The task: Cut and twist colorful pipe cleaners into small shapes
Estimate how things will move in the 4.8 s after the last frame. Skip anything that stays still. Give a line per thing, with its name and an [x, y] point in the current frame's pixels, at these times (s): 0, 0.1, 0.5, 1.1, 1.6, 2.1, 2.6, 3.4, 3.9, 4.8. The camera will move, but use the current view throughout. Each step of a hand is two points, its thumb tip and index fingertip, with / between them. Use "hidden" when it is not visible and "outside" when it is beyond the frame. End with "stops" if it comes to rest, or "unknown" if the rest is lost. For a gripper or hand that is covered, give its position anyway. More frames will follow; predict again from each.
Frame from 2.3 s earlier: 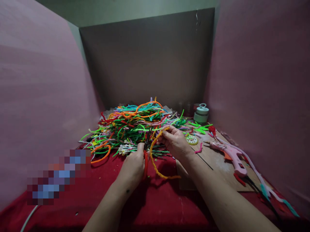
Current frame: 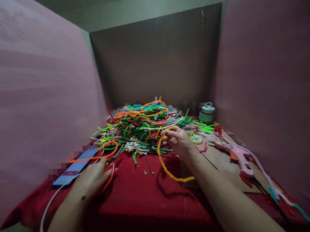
yellow-orange pipe cleaner: [160, 159] [158, 160] [146, 148] [140, 142] [152, 132] [158, 134] [162, 141] [155, 142] [157, 132] [157, 134]
right hand: [166, 131]/[168, 129] [165, 132]/[166, 129] [164, 131]/[165, 132] [164, 130]/[165, 133] [169, 129]/[168, 129] [170, 127]/[172, 128] [175, 124]/[179, 127] [165, 129]/[162, 132] [160, 134]/[159, 141] [158, 140]/[156, 143]

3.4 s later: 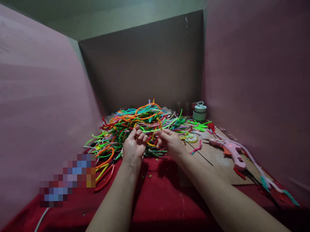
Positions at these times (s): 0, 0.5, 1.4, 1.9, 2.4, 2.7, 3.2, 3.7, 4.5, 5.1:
yellow-orange pipe cleaner: [150, 144] [151, 135] [151, 137] [147, 139] [143, 150] [144, 151] [144, 151] [143, 151] [149, 134] [149, 129]
left hand: [136, 128]/[138, 127] [150, 129]/[152, 128] [149, 129]/[146, 131] [137, 124]/[140, 129] [130, 124]/[136, 130] [130, 123]/[136, 130] [126, 122]/[133, 130] [126, 122]/[133, 130] [150, 129]/[154, 132] [158, 135]/[156, 136]
right hand: [159, 131]/[155, 134] [154, 136]/[154, 143] [152, 142]/[150, 145] [150, 142]/[149, 143] [144, 154]/[148, 160] [144, 158]/[146, 163] [148, 147]/[145, 155] [144, 153]/[144, 159] [152, 139]/[151, 143] [153, 142]/[153, 146]

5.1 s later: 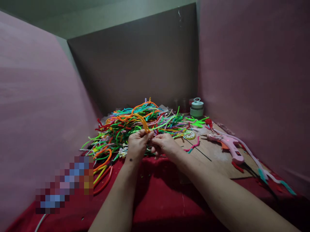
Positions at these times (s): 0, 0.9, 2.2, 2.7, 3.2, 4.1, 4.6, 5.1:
yellow-orange pipe cleaner: [146, 128] [144, 130] [144, 130] [144, 131] [145, 130] [156, 125] [160, 125] [153, 133]
left hand: [155, 133]/[154, 134] [153, 132]/[151, 137] [153, 133]/[151, 138] [153, 133]/[150, 136] [154, 133]/[151, 137] [160, 138]/[158, 141] [160, 138]/[158, 141] [154, 136]/[153, 136]
right hand: [150, 141]/[151, 145] [153, 142]/[154, 147] [150, 139]/[149, 144] [149, 139]/[152, 143] [151, 141]/[153, 143] [155, 133]/[156, 134] [156, 132]/[159, 132] [151, 140]/[154, 141]

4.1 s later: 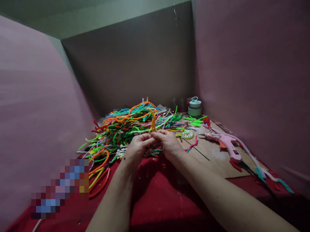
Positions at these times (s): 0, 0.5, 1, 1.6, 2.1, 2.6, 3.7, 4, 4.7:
yellow-orange pipe cleaner: [153, 125] [157, 125] [150, 134] [150, 134] [154, 133] [154, 137] [143, 139] [147, 135] [149, 138]
left hand: [157, 139]/[155, 142] [157, 138]/[155, 141] [151, 137]/[150, 137] [152, 137]/[151, 137] [153, 137]/[154, 137] [152, 142]/[151, 145] [148, 139]/[148, 140] [148, 139]/[144, 145] [148, 142]/[150, 143]
right hand: [152, 133]/[153, 134] [153, 133]/[156, 132] [148, 141]/[152, 142] [149, 142]/[153, 143] [152, 140]/[155, 141] [151, 146]/[155, 146] [148, 140]/[148, 143] [148, 142]/[148, 146] [150, 141]/[150, 145]

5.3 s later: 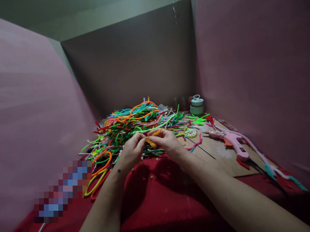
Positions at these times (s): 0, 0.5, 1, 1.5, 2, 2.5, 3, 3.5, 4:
yellow-orange pipe cleaner: [152, 139] [150, 143] [148, 146] [150, 142] [151, 145] stops
left hand: [146, 139]/[146, 143] [147, 141]/[147, 144] [150, 142]/[149, 144] [151, 140]/[149, 142] [149, 142]/[148, 144] [151, 143]/[148, 147] [151, 144]/[147, 147] [149, 143]/[144, 146] [148, 143]/[143, 147]
right hand: [150, 138]/[149, 135] [151, 144]/[151, 144] [151, 146]/[151, 150] [149, 149]/[150, 153] [151, 152]/[151, 154] [150, 153]/[149, 155] [151, 154]/[152, 156] [149, 152]/[152, 152] [152, 150]/[151, 154]

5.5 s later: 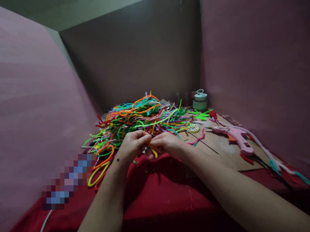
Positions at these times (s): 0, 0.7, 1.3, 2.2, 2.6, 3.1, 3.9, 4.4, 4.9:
yellow-orange pipe cleaner: [154, 150] [159, 131] [161, 130] [156, 130] [157, 130] [157, 131] [158, 129] [160, 128] [157, 129]
left hand: [152, 136]/[149, 141] [162, 142]/[160, 146] [161, 140]/[165, 139] [154, 137]/[161, 136] [155, 137]/[160, 138] [154, 136]/[159, 133] [161, 142]/[167, 131] [160, 141]/[165, 130] [158, 137]/[154, 121]
right hand: [150, 146]/[149, 149] [156, 131]/[155, 131] [159, 130]/[161, 130] [157, 135]/[157, 136] [160, 135]/[161, 136] [160, 135]/[160, 137] [161, 136]/[161, 135] [160, 134]/[161, 133] [158, 133]/[157, 131]

